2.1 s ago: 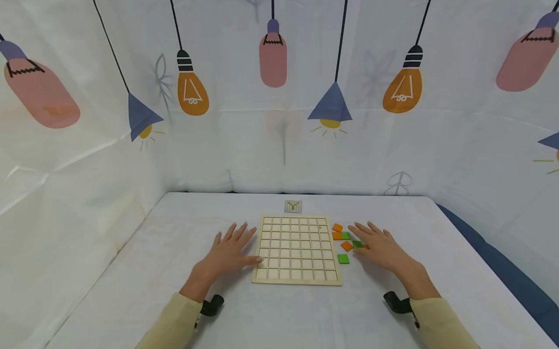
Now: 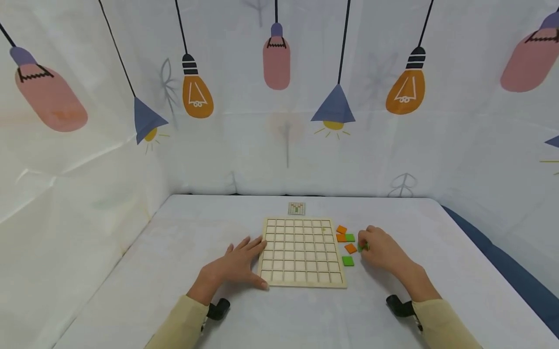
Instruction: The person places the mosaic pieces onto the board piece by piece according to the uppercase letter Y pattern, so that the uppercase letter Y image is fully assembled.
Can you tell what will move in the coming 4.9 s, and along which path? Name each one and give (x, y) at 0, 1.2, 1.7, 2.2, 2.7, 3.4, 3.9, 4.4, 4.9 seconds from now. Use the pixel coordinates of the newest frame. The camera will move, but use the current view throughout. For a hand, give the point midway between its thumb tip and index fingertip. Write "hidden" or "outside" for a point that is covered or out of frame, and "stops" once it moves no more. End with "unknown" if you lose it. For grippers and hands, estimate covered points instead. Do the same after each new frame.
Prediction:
green square tile: (364, 247) (336, 247) (323, 249) (305, 256) (302, 262) stops
right hand: (366, 254) (340, 253) (327, 254) (308, 259) (303, 270) stops

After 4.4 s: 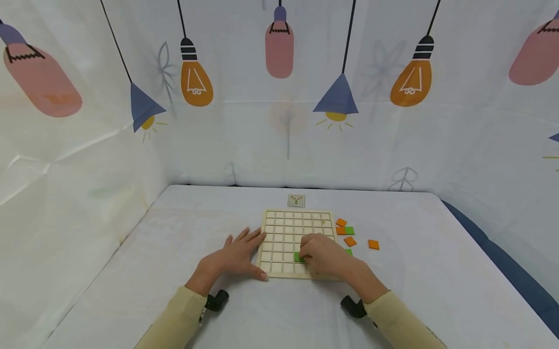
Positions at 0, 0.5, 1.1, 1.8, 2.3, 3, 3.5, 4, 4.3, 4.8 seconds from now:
right hand: (302, 264) (302, 262) (308, 257) (328, 250) (345, 253) (351, 262) (351, 264) (353, 263) (352, 263) (349, 258)

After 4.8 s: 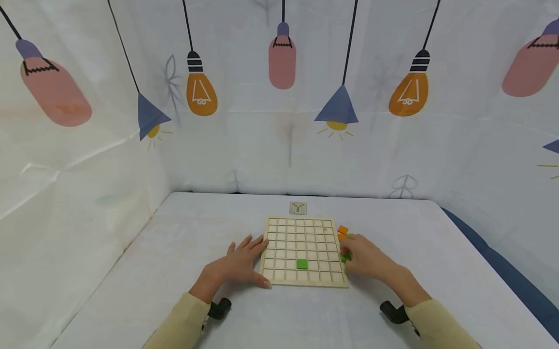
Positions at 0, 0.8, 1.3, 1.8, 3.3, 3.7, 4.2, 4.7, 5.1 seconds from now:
green square tile: (346, 257) (333, 252) (324, 252) (313, 252) (302, 254) stops
right hand: (352, 265) (339, 257) (328, 256) (317, 257) (304, 258) (307, 257) (313, 257) (321, 251) (333, 246)

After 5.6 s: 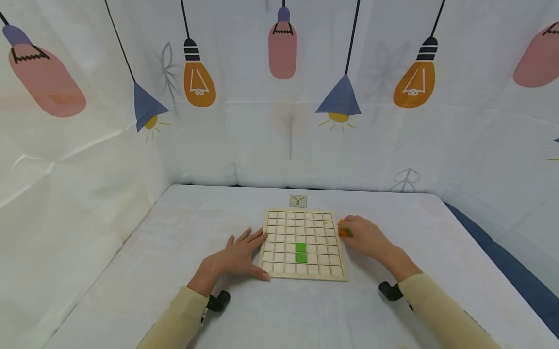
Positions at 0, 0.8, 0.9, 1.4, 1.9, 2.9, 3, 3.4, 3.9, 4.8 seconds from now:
green square tile: (349, 233) (352, 232) (352, 232) (352, 232) (352, 232) (343, 232) (340, 232) (332, 232) (322, 233) (311, 234)
right hand: (344, 238) (354, 238) (354, 237) (356, 239) (355, 239) (346, 238) (343, 238) (336, 237) (325, 238) (314, 239)

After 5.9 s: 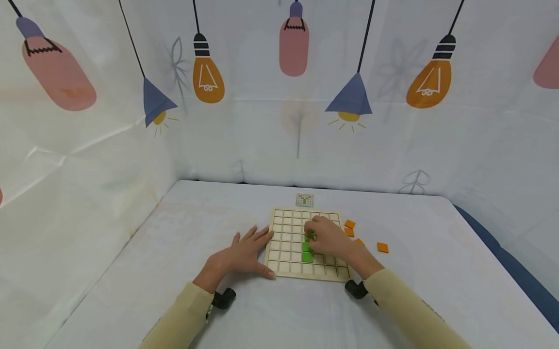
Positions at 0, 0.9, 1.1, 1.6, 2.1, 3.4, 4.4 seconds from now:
right hand: (313, 242) (309, 243) (310, 242) (315, 242) (325, 238) (353, 238) (354, 238)

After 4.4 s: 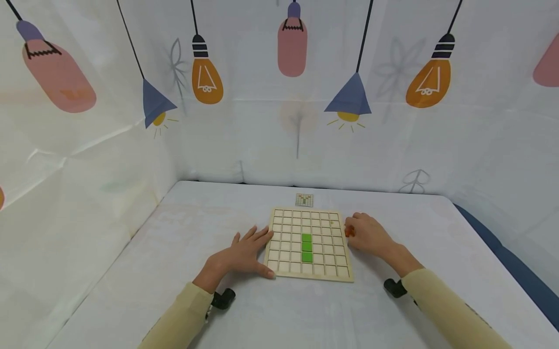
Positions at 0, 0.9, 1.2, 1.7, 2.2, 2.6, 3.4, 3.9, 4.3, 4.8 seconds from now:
orange square tile: (348, 231) (333, 228) (325, 228) (316, 225) (308, 222) (301, 221) (291, 220) (287, 220) stops
right hand: (354, 238) (336, 235) (329, 235) (319, 230) (311, 229) (303, 227) (293, 226) (287, 225) stops

